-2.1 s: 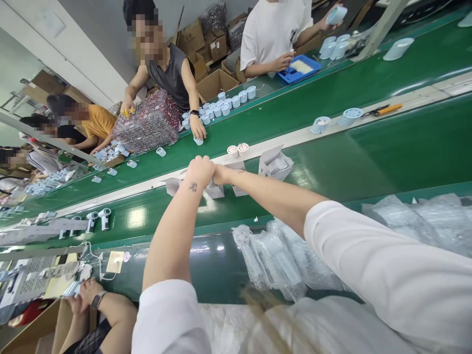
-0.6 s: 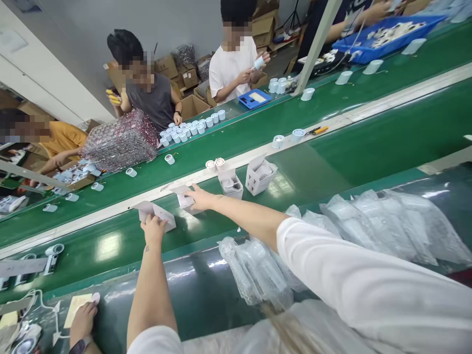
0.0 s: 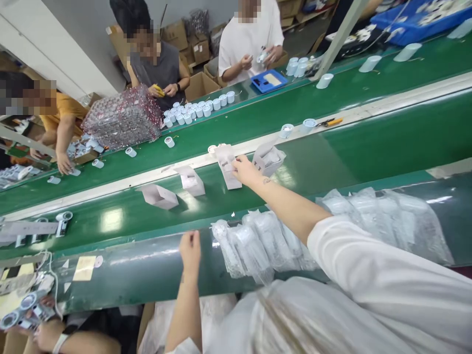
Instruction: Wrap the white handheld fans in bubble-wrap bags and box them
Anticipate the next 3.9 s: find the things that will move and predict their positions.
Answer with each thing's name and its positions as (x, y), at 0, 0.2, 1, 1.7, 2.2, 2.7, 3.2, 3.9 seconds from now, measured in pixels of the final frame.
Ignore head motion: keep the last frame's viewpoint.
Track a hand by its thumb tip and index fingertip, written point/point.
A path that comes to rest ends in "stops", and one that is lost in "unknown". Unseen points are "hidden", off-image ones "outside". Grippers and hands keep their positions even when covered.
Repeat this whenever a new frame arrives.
open white carton: (161, 197) (161, 197) (161, 197) (178, 201) (177, 198) (172, 195) (189, 196) (189, 196)
open white carton: (192, 181) (192, 181) (192, 181) (192, 181) (192, 181) (192, 181) (207, 168) (217, 172)
open white carton: (229, 169) (231, 172) (240, 172) stops
bubble-wrapped handheld fan: (226, 248) (216, 249) (165, 256) (157, 197) (166, 190) (171, 193) (179, 190) (179, 190)
right hand: (234, 171)/(233, 170) (235, 173)/(234, 174) (202, 199)/(194, 199) (180, 196)/(169, 183) (177, 197)/(169, 184) (183, 190)/(175, 181) (206, 179)/(207, 172) (226, 163)/(224, 155)

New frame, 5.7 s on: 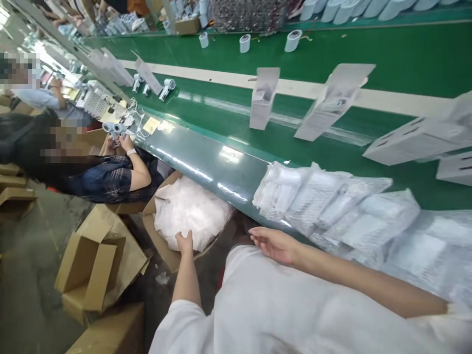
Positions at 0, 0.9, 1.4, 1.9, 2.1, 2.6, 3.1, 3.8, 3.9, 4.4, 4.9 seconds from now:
bunch of bubble-wrap bags: hidden hidden hidden (177, 231) (190, 237) (204, 235) (208, 233) (197, 224) (200, 228) (239, 222) (275, 246)
left hand: (188, 232)/(181, 231) (196, 237)/(201, 239) (157, 215)/(157, 214) (157, 224)/(160, 221) (170, 223)/(170, 224) (191, 234)/(187, 233) (156, 231)/(158, 229) (163, 228)/(168, 227) (162, 215)/(167, 210) (204, 226)/(198, 220) (232, 251)/(239, 239)
right hand: (249, 232)/(252, 232) (195, 215)/(200, 212) unknown

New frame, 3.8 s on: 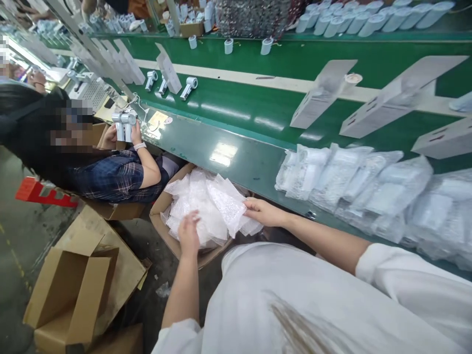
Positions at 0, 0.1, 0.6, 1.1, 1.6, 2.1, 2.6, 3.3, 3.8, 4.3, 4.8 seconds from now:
bunch of bubble-wrap bags: (232, 208) (239, 211) (294, 195) (348, 212) (401, 220) (412, 221) outside (448, 236) (304, 216) (246, 208) (242, 207)
small white paper slip: hidden hidden hidden hidden hidden hidden (326, 203) (304, 206) (228, 234) (192, 251) (158, 268)
left hand: (197, 215)/(199, 216) (195, 199)/(196, 197) (257, 201)/(246, 197) (306, 217)/(301, 209) (387, 240)/(371, 222) (361, 217)/(345, 212) (362, 211)/(345, 203) (319, 218)/(318, 215) (229, 236)/(226, 241) unknown
right hand: (240, 213)/(241, 216) (250, 215)/(249, 219) (304, 205)/(305, 208) (377, 206)/(362, 212) (405, 227)/(387, 232) (452, 229)/(421, 232) outside (467, 258)/(426, 248) (329, 232)/(313, 228) (263, 214)/(255, 210) (257, 219)/(256, 215)

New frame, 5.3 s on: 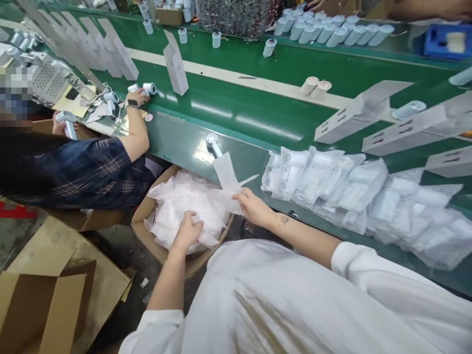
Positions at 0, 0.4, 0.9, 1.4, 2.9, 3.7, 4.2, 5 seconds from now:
white handheld fan: (214, 147) (214, 147) (214, 147) (214, 147) (309, 180) (341, 176) (378, 168) (243, 125)
bunch of bubble-wrap bags: (229, 184) (234, 221) (265, 205) (249, 168) (262, 158) stops
bubble-wrap bag: hidden hidden hidden hidden (302, 148) (352, 128) (438, 135) (251, 115)
left hand: (202, 222)/(195, 214) (239, 217)/(229, 193) (266, 209)/(255, 193) (245, 167)/(236, 164) (282, 161)/(279, 162) (329, 171)/(331, 173) (354, 151)/(334, 160) (237, 125)/(228, 130)
right hand: (244, 208)/(232, 200) (247, 229)/(237, 220) (281, 186)/(269, 178) (252, 170)/(245, 164) (310, 168)/(298, 167) (337, 164)/(338, 164) (391, 173)/(404, 180) (252, 30)/(252, 29)

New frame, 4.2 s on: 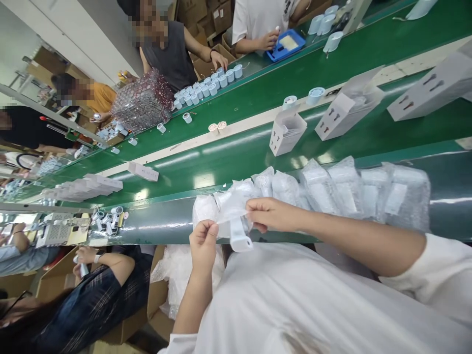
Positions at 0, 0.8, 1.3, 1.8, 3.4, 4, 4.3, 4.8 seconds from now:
open white carton: (144, 172) (144, 172) (154, 171) hidden (251, 153) stops
white handheld fan: (237, 224) (168, 213) (163, 217) (202, 144) (244, 141) hidden hidden hidden
bunch of bubble-wrap bags: (204, 210) (204, 210) (204, 210) (204, 210) (204, 210) (204, 220) (204, 214) (205, 213)
bubble-wrap bag: (235, 205) (163, 212) (159, 217) (200, 145) (244, 141) hidden hidden hidden
left hand: (214, 223)/(214, 228) (161, 221)/(163, 220) (156, 226)/(157, 225) (198, 154)/(197, 151) (204, 232)/(202, 235) unknown
right hand: (247, 225)/(255, 226) (143, 162)/(145, 158) (156, 169)/(154, 163) unknown

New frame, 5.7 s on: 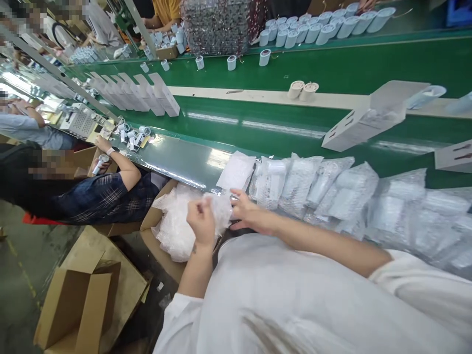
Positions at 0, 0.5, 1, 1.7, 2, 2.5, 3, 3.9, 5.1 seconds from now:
white handheld fan: hidden hidden (171, 141) (171, 141) (171, 141) (171, 141) (171, 141) (171, 141) (167, 150)
bubble-wrap bag: (219, 209) (210, 213) (212, 189) (215, 188) (212, 183) (212, 182) (193, 181) (199, 186) hidden
left hand: (203, 200)/(200, 209) (183, 200)/(186, 214) (218, 206)/(211, 202) (195, 196)/(194, 197) (200, 189)/(201, 192) (197, 187)/(196, 185) (189, 181)/(190, 185) (188, 199)/(188, 195) (178, 198)/(181, 200)
right hand: (233, 203)/(234, 191) (241, 223)/(237, 217) (223, 184)/(229, 187) (230, 176)/(235, 174) (227, 178)/(233, 172) (233, 166)/(237, 167) (216, 181)/(219, 169) (211, 178)/(214, 177) (181, 157)/(182, 156)

